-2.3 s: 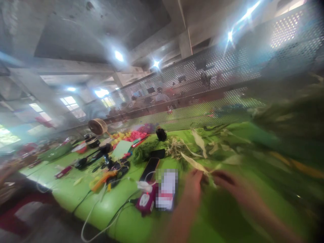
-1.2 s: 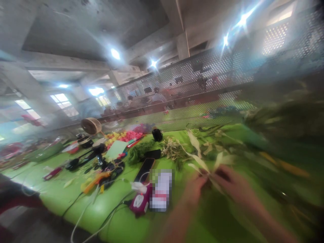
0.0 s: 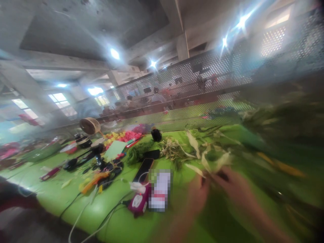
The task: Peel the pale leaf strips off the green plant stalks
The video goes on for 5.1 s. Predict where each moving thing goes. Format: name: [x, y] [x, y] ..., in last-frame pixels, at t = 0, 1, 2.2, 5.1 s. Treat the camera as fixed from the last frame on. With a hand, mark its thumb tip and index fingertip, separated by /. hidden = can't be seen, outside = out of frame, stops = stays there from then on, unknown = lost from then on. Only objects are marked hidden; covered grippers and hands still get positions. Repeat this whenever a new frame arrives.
left hand: [210, 177]/[212, 177] [208, 175]/[207, 179] [218, 184]/[217, 183] [204, 171]/[202, 176]
right hand: [212, 174]/[216, 180] [209, 176]/[210, 180] [211, 174]/[210, 177] [220, 171]/[218, 168]

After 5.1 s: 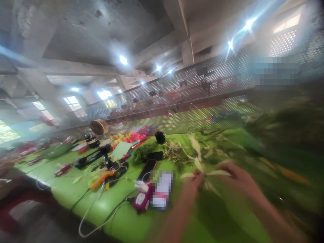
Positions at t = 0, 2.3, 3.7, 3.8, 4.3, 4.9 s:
left hand: [204, 173]/[203, 178] [204, 173]/[203, 176] [203, 172]/[203, 176] [203, 172]/[202, 175] [208, 176]/[210, 177] [214, 181]/[213, 177]

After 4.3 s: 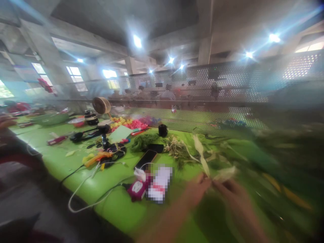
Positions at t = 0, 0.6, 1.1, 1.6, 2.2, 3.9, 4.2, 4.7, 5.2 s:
plant stalk with pale leaves: [211, 180] [210, 180] [212, 181] [211, 179] [211, 182] [210, 180] [211, 182] [204, 171] [206, 169]
left hand: [213, 181]/[212, 182] [218, 186]/[216, 182] [209, 185]/[213, 186] [214, 188]/[217, 191] [212, 191]/[213, 191] [213, 197]/[214, 194] [217, 193]/[212, 192] [209, 170]/[206, 169] unknown
right hand: [214, 180]/[214, 180] [218, 187]/[211, 184] [217, 186]/[211, 182] [216, 180]/[217, 185] [223, 178]/[216, 175] [212, 191]/[205, 184] [217, 184]/[212, 182] [213, 186]/[208, 181] [212, 187]/[205, 178]

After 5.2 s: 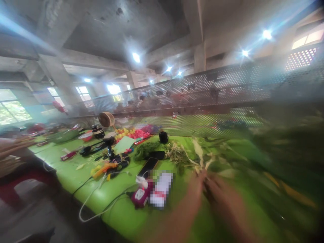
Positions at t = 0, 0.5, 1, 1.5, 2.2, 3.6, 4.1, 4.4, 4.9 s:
plant stalk with pale leaves: [204, 171] [203, 172] [200, 169] [202, 171] [210, 177] [222, 190] [213, 176] [212, 177] [213, 179]
right hand: [210, 189]/[204, 181] [212, 189]/[206, 183] [211, 192]/[205, 188] [209, 187]/[208, 181] [212, 179]/[214, 184] [227, 175]/[229, 183] [220, 176]/[221, 180] [219, 179]/[223, 185] [218, 177]/[219, 181]

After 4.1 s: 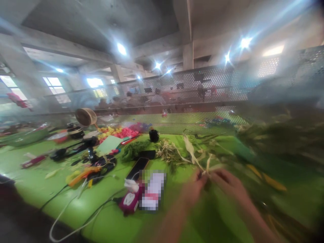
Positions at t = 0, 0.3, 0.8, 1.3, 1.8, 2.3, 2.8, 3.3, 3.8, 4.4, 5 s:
plant stalk with pale leaves: [206, 173] [206, 173] [206, 176] [212, 182] [204, 173] [202, 177] [204, 175] [207, 174] stops
left hand: [210, 175]/[210, 173] [207, 172]/[205, 175] [210, 176]/[211, 180] [215, 182]/[215, 181] [204, 172]/[202, 170] [202, 171]/[201, 174] [204, 171]/[204, 173] [208, 176]/[207, 174] [210, 176]/[208, 178] [209, 175]/[208, 174] [207, 174]/[208, 173]
right hand: [213, 173]/[213, 176] [213, 175]/[215, 181] [211, 174]/[211, 177] [219, 172]/[219, 171] [203, 180]/[202, 181] [205, 179]/[205, 183] [206, 178]/[203, 177] [210, 175]/[210, 178] [212, 175]/[213, 177] [212, 173]/[211, 176] [208, 176]/[209, 178]

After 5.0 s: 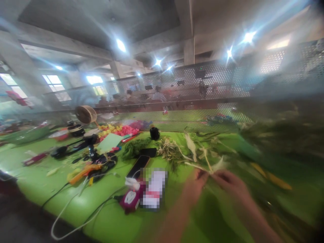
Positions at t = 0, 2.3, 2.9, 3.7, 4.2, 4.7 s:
right hand: [212, 174]/[212, 177] [211, 176]/[215, 183] [214, 174]/[214, 177] [213, 176]/[216, 181] [217, 173]/[218, 177] [219, 172]/[219, 176]

